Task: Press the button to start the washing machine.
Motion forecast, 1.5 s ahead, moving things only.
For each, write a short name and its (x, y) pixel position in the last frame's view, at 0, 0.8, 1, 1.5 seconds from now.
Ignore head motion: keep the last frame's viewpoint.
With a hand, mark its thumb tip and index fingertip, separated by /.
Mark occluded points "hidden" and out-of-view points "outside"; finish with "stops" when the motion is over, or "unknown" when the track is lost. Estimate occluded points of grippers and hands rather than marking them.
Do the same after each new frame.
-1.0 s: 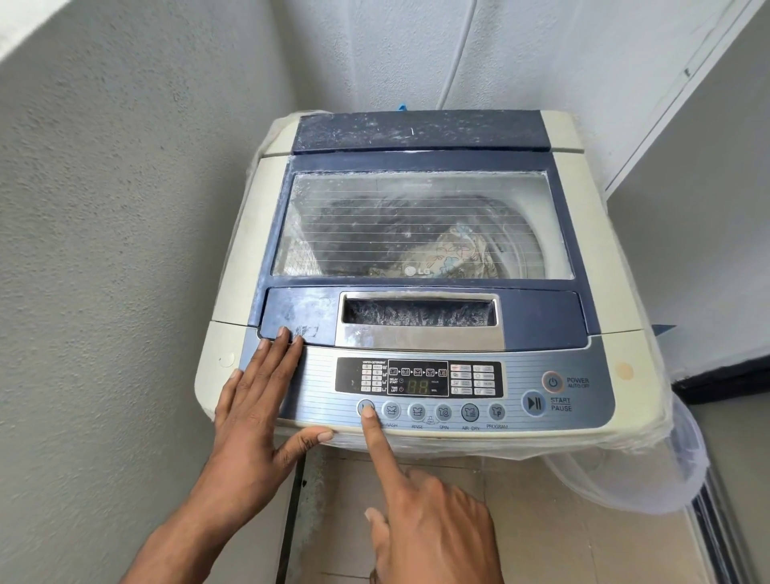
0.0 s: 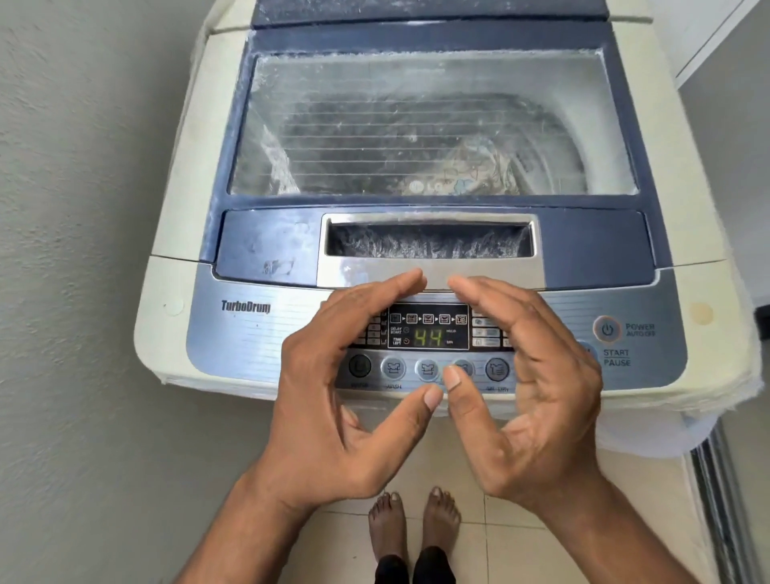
left hand: (420, 379)/(401, 284) (423, 361)/(395, 283) (430, 361)/(401, 279) (456, 347)/(421, 225)
right hand: (456, 370)/(466, 289) (457, 368)/(468, 287) (453, 369)/(466, 285) (442, 349)/(490, 215)

